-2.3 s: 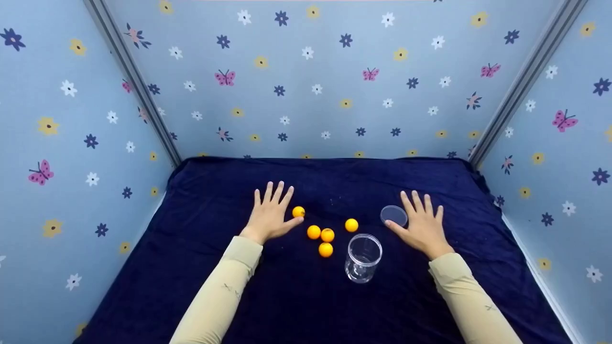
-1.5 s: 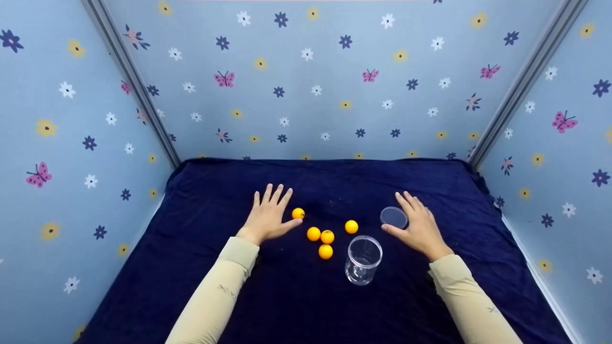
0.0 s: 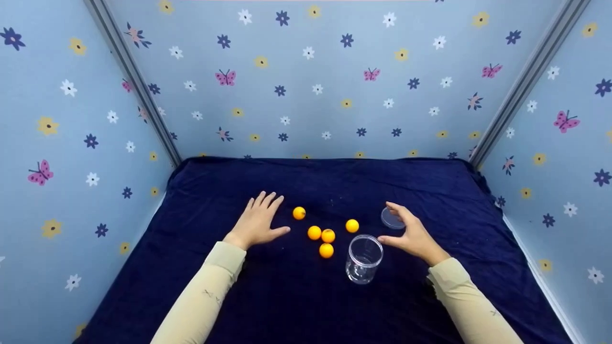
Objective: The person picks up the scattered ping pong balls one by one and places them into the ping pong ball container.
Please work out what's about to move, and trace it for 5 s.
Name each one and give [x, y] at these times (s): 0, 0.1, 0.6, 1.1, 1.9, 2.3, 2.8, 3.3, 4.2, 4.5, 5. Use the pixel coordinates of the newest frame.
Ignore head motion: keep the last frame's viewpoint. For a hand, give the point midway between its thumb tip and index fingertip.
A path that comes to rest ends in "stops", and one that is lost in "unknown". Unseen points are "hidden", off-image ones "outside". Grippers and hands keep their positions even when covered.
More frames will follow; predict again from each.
left hand: [280, 207] [278, 208] [273, 210] [270, 212] [260, 218] [256, 222] [250, 226] [243, 231] [240, 250] [238, 256] [233, 264]
right hand: [375, 216] [375, 217] [370, 222] [365, 232] [360, 245] [359, 248] [358, 249] [354, 246] stops

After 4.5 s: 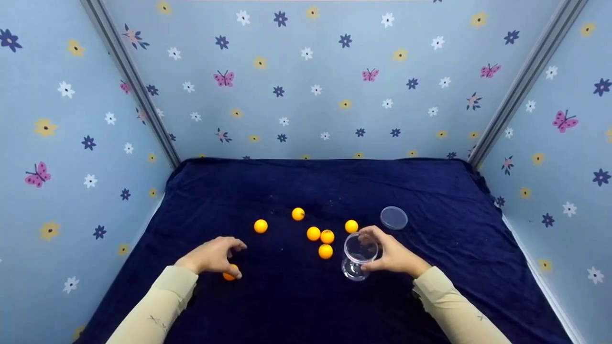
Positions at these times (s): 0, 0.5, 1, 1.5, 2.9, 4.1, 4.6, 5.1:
orange ping pong ball: [229, 273] [229, 273] [231, 270] [233, 265] [265, 238] [282, 229] [294, 227] [305, 225]
left hand: [237, 258] [232, 266] [229, 270] [231, 265] [264, 237] [281, 228] [293, 226] [303, 224]

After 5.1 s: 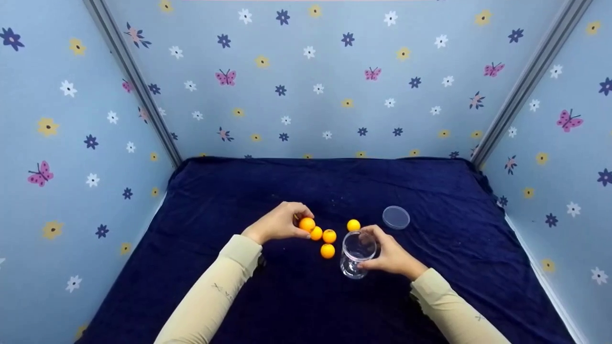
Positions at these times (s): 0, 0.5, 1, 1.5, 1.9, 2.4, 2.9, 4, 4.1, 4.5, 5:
orange ping pong ball: [307, 225] [316, 225] [323, 223] [334, 225] [340, 226] [349, 230] [354, 238] [354, 252] stops
left hand: [305, 223] [315, 223] [322, 221] [332, 224] [337, 224] [345, 227] [349, 235] [352, 239] [352, 239] [352, 237] [350, 233]

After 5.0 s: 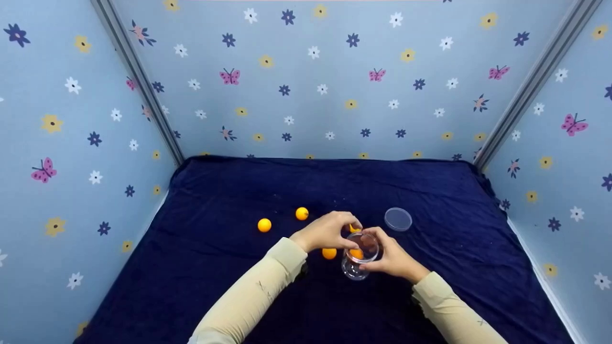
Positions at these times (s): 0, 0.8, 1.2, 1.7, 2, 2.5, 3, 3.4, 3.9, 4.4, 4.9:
left hand: [352, 234] [336, 228] [328, 226] [314, 225] [309, 225] [298, 225] [287, 228] [280, 230] [272, 227] [267, 223] [263, 221]

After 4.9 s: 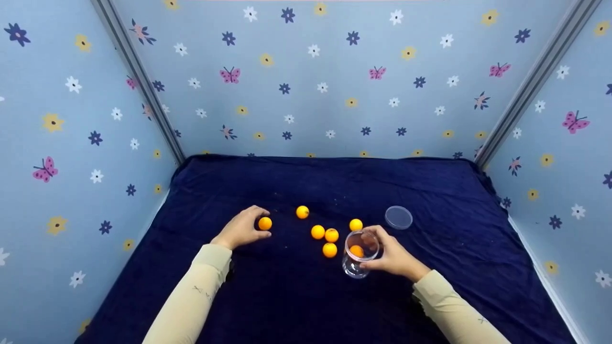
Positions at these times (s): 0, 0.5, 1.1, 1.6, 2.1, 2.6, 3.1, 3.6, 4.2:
orange ping pong ball: [265, 224] [265, 224] [265, 223] [266, 222] [272, 217] [283, 214] [293, 212] [302, 212] [306, 214]
left hand: [263, 219] [263, 218] [263, 219] [263, 218] [269, 213] [280, 209] [291, 209] [299, 209] [304, 210]

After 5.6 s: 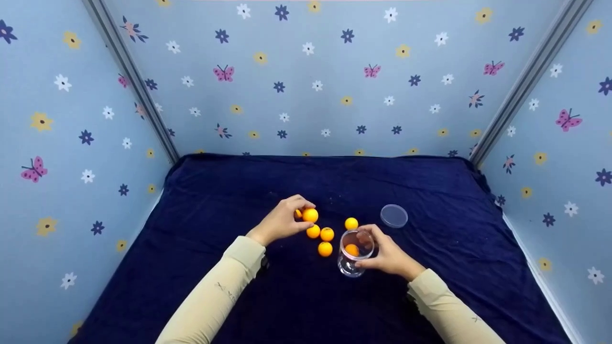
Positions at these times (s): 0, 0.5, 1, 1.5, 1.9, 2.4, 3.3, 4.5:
orange ping pong ball: [310, 216] [317, 217] [324, 217] [332, 220] [337, 223] [345, 230] [351, 240] [351, 266]
left hand: [308, 212] [315, 213] [322, 214] [330, 217] [333, 220] [340, 227] [345, 237] [338, 229]

